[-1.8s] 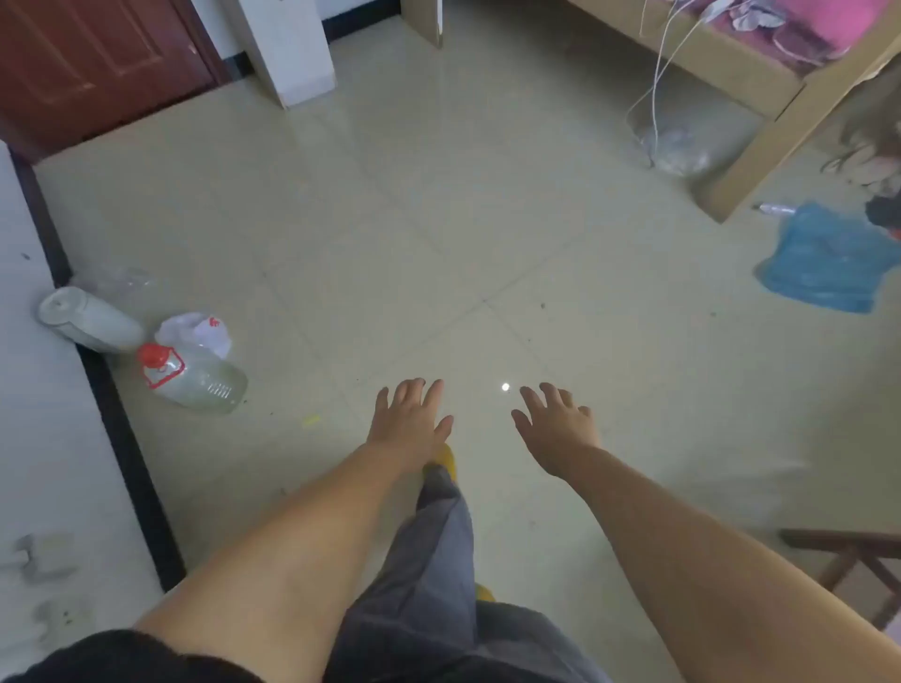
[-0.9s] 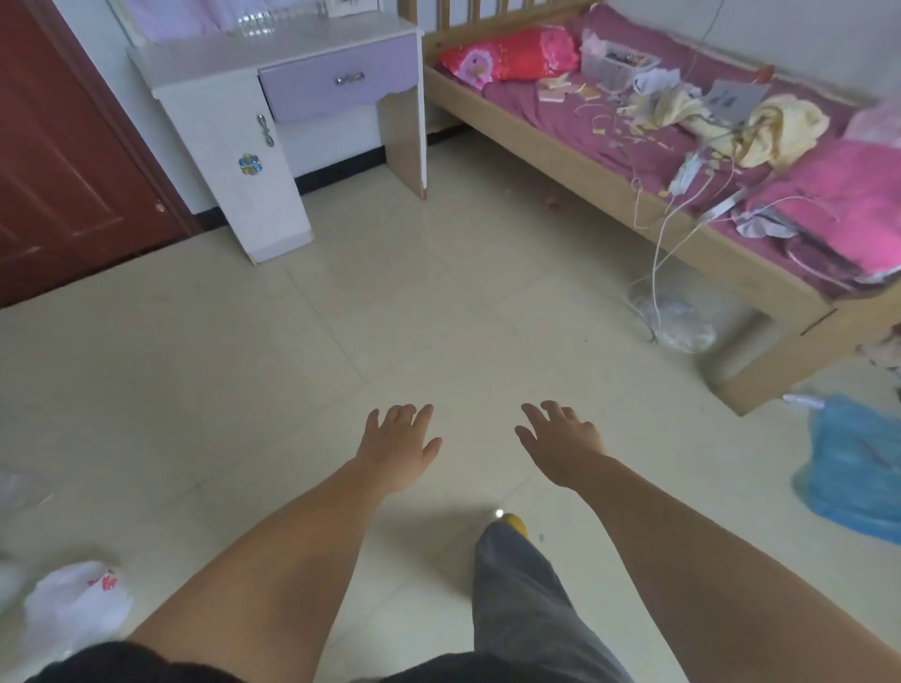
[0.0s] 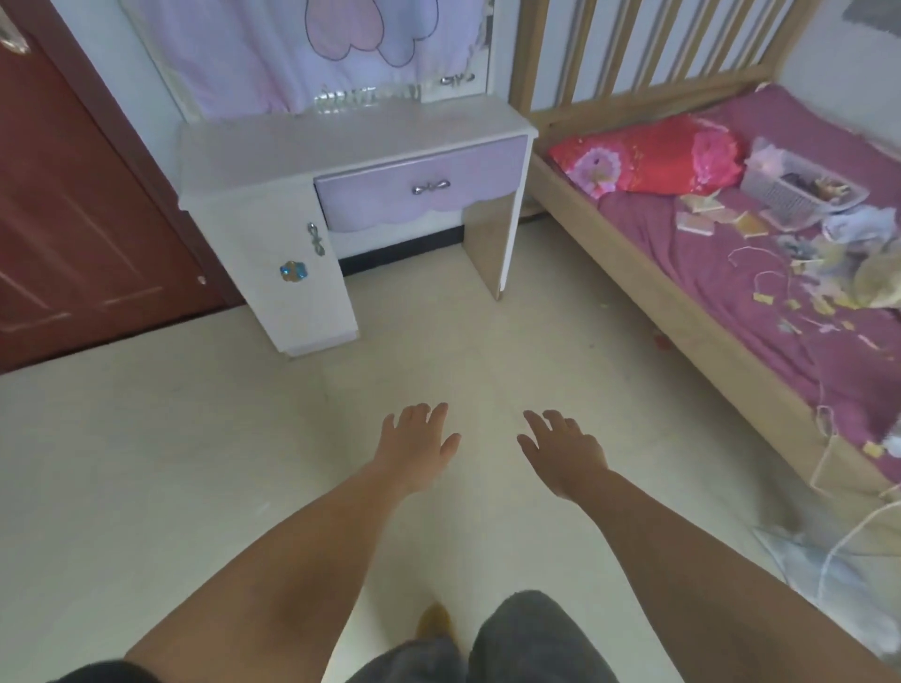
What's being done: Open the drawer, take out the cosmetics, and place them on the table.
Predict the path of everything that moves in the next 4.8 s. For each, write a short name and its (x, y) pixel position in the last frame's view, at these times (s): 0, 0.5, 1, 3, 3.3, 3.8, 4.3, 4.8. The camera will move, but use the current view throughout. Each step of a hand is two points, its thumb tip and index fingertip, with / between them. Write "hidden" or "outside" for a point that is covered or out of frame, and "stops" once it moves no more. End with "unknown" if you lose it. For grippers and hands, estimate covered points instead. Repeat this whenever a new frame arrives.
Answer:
wooden drawer with lilac front: (422, 186) (422, 186) (422, 186) (443, 204) stops
left hand: (453, 431)/(442, 400) (452, 252)/(439, 243) (422, 190)/(411, 194) (438, 240)/(440, 239) unknown
right hand: (522, 434)/(525, 409) (511, 242)/(512, 235) (460, 185)/(468, 197) (466, 233)/(462, 231) unknown

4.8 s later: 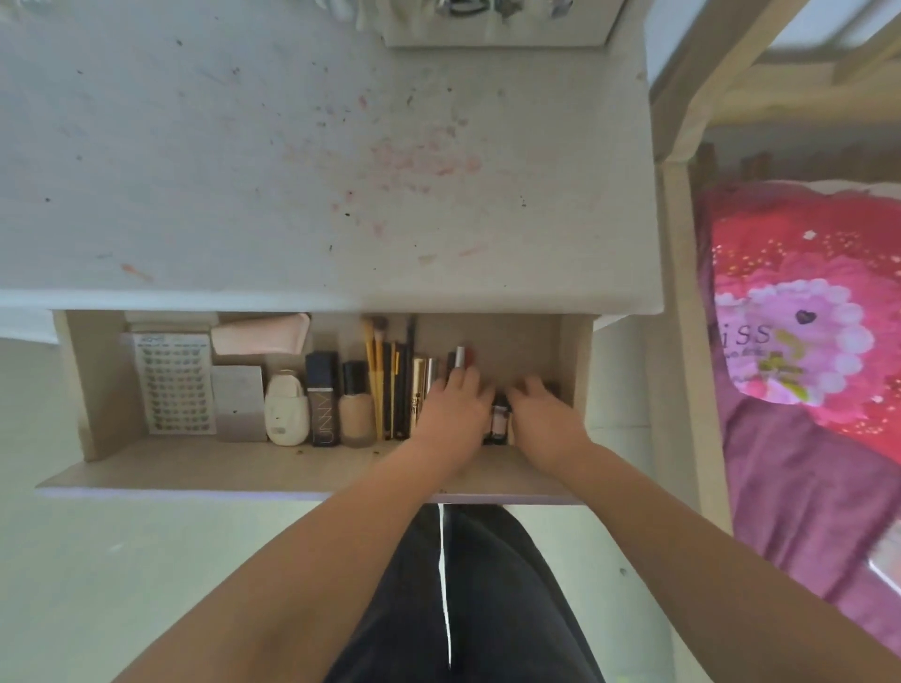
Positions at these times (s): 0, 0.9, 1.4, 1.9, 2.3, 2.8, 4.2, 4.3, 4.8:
pale pink stick with black ends: hidden hidden (471, 337) (489, 194) (495, 182) stops
pale pink stick with black ends: (500, 420) (497, 426) (504, 367) (512, 181) stops
small beige concealer with black cap: (499, 415) (499, 415) (499, 415) (499, 415) (499, 415) (492, 415) (550, 155) stops
left hand: (472, 412)/(487, 376) (488, 412)/(495, 397) (469, 327)/(480, 305) (485, 149)/(485, 152) (471, 224)/(471, 235) (465, 415)/(475, 372) (459, 208)/(470, 193) (475, 331)/(490, 322) (456, 384)/(469, 348)
right hand: (515, 416)/(505, 393) (498, 408)/(494, 397) (503, 336)/(493, 331) (501, 136)/(502, 139) (552, 205)/(536, 210) (498, 405)/(486, 390) (584, 198)/(563, 195) (549, 315)/(531, 318) (534, 416)/(520, 400)

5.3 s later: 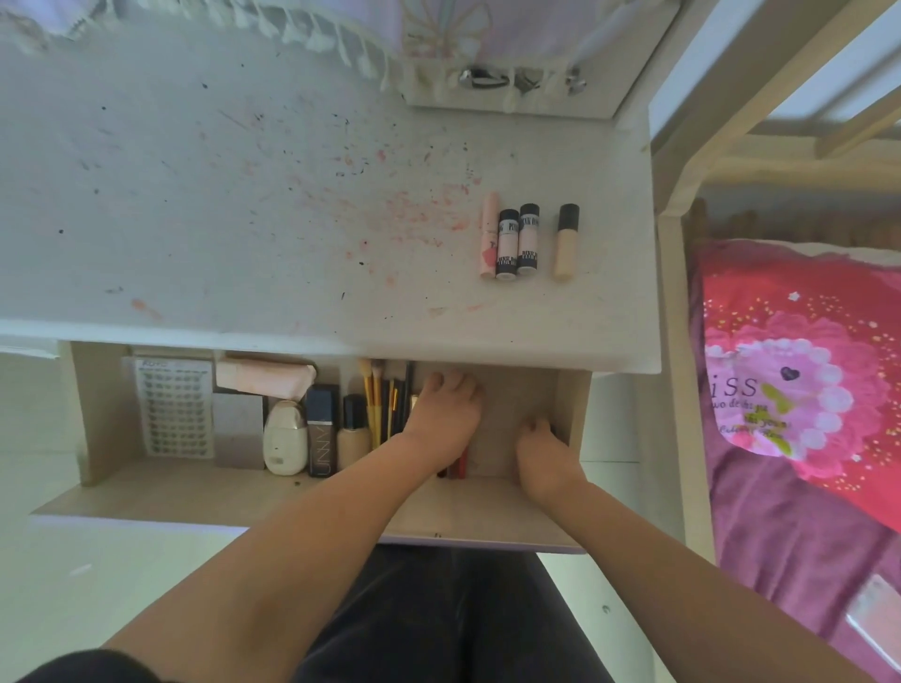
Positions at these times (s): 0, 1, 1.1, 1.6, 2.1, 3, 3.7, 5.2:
red lip pencil: (463, 453) (476, 248) (479, 247) (479, 234) stops
frosted mauve lip gloss: hidden (600, 241) (579, 241) stops
dark navy lipstick: (548, 446) (548, 446) (548, 446) (548, 446) (573, 371) (616, 247) (609, 239) (609, 239)
maroon cosmetic pen with white cap: (465, 419) (465, 419) (465, 419) (465, 419) (456, 342) (446, 254) (479, 249) (479, 249)
peach cosmetic pen with brown cap: (437, 441) (437, 441) (437, 441) (437, 441) (437, 441) (437, 441) (437, 441) (402, 310)
black eyeliner pen: (446, 435) (446, 435) (446, 435) (446, 435) (446, 435) (446, 435) (446, 435) (446, 304)
left hand: (453, 408)/(471, 383) (475, 176)/(468, 184) (482, 174)/(472, 179) (442, 352)/(453, 352) (445, 413)/(458, 377) (444, 177)/(448, 178) (453, 377)/(458, 381) (381, 253)/(379, 239)
right hand: (527, 454)/(523, 436) (604, 195)/(599, 208) (586, 194)/(579, 204) (568, 380)/(558, 390) (539, 458)/(529, 429) (632, 193)/(603, 205) (546, 357)/(525, 348) (463, 255)/(466, 241)

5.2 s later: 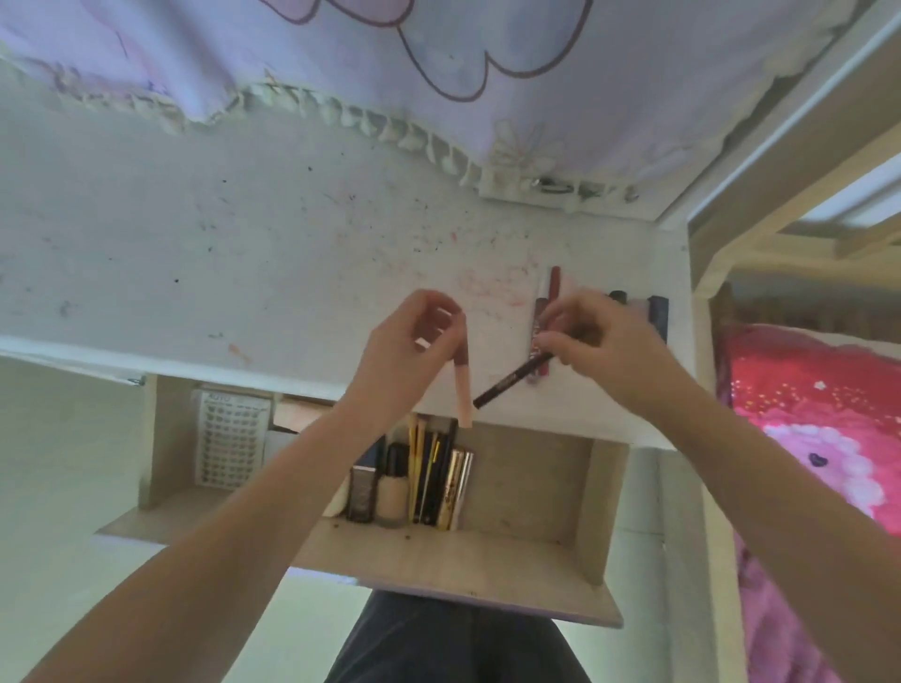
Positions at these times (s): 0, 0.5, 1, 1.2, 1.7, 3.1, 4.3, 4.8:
peach cosmetic pen with brown cap: (463, 373) (514, 324) (525, 303) stops
black eyeliner pen: (515, 377) (530, 326) (517, 312) stops
gold mascara tube: (450, 490) (450, 490) (450, 490) (450, 490) (447, 479) (445, 309) stops
long sharpened black eyebrow pencil: (442, 473) (442, 473) (442, 473) (442, 473) (442, 473) (442, 473) (469, 479) (467, 477)
left hand: (462, 328)/(462, 316) (505, 266)/(506, 265) (448, 464)/(459, 457) (450, 469)/(461, 438) (453, 467)/(465, 452) (409, 434)/(421, 443) (421, 469)/(438, 437) (418, 465)/(434, 438)
right hand: (535, 337)/(539, 326) (519, 256)/(520, 252) (490, 490)/(476, 473) (479, 479)/(475, 443) (462, 460)/(462, 448) (453, 445)/(438, 445) (468, 471)/(471, 459) (474, 443)/(496, 431)

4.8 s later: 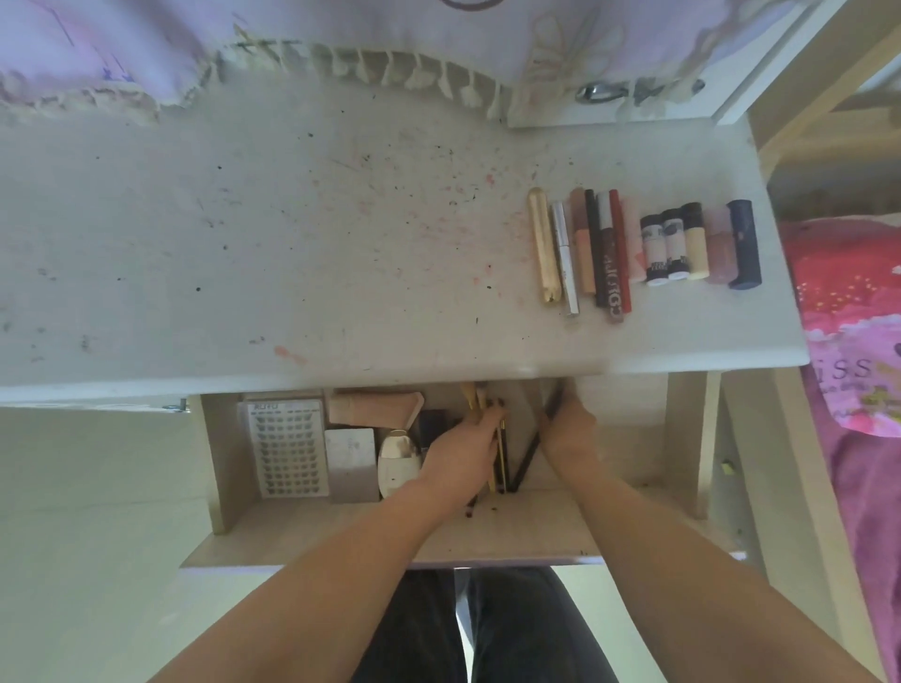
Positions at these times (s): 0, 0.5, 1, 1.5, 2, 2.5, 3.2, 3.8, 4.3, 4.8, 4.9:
black makeup pencil: hidden (469, 368) (514, 254) (525, 247) stops
long sharpened black eyebrow pencil: (536, 438) (554, 388) (529, 246) stops
black makeup pencil: hidden (496, 445) (496, 445) (496, 445) (510, 422) (510, 433) (480, 252) (504, 245) stops
thin black brush with gold ferrule: (503, 446) (503, 446) (503, 446) (503, 446) (525, 426) (539, 444) (496, 252) (513, 249) stops
yellow makeup brush with dark tip: hidden (485, 426) (485, 426) (485, 426) (485, 426) (485, 426) (485, 426) (494, 420) (484, 422) (467, 247) (469, 247)
thin yellow makeup brush: hidden hidden hidden hidden hidden hidden (508, 440) (511, 444) (543, 432) (483, 223) (481, 221)
left hand: (491, 436)/(501, 405) (469, 347)/(477, 324) (504, 203)/(490, 180) (488, 448)/(494, 433) (498, 432)/(496, 439) (516, 439)/(511, 446) (470, 228)/(456, 245) (488, 410)/(479, 397) (489, 425)/(488, 431) (468, 213)/(451, 237) (466, 210)/(446, 236)
right hand: (540, 402)/(559, 385) (541, 387)/(534, 374) (529, 199)/(533, 177) (525, 462)/(523, 463) (527, 440)/(535, 446) (531, 452)/(544, 455) (499, 245)/(505, 229) (525, 440)/(527, 445) (530, 453)/(536, 451) (487, 227)/(485, 203) (493, 232)/(488, 200)

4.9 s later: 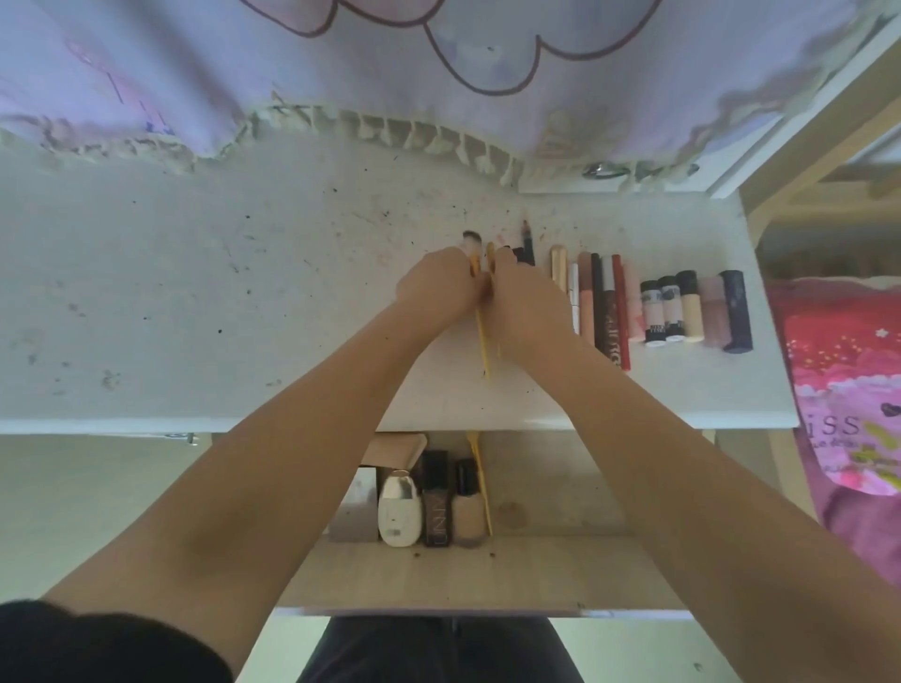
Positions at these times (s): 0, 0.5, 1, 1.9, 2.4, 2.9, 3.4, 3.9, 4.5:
thin yellow makeup brush: (490, 275) (502, 292) (502, 292) (502, 292) (502, 292) (502, 292) hidden hidden hidden
yellow makeup brush with pale bristles: (481, 482) (481, 482) (487, 476) (498, 439) (465, 279) (476, 292) stops
beige foundation bottle with black cap: (469, 506) (469, 506) (466, 514) (348, 463) (474, 140) (488, 168) stops
white oval bottle: (400, 508) (400, 508) (400, 508) (400, 508) (400, 508) (400, 508) (411, 498) (411, 511) (368, 517)
dark rectangular foundation bottle: (436, 499) (436, 499) (436, 499) (436, 499) (436, 499) (436, 499) (435, 501) (435, 498) (430, 527)
left hand: (477, 266)/(457, 288) (458, 492)/(459, 476) (470, 482)/(458, 463) (397, 468)/(383, 431) (492, 164)/(477, 149) (387, 311)/(391, 301) (410, 488)/(392, 466) (404, 505)/(403, 481) (370, 520)/(374, 495)
right hand: (502, 288)/(498, 258) (500, 498)/(500, 502) (496, 480)/(507, 481) (493, 447)/(494, 436) (465, 307)/(458, 273) (432, 474)/(436, 469) (425, 471)/(436, 440) (425, 486)/(435, 439) (411, 530)/(415, 485)

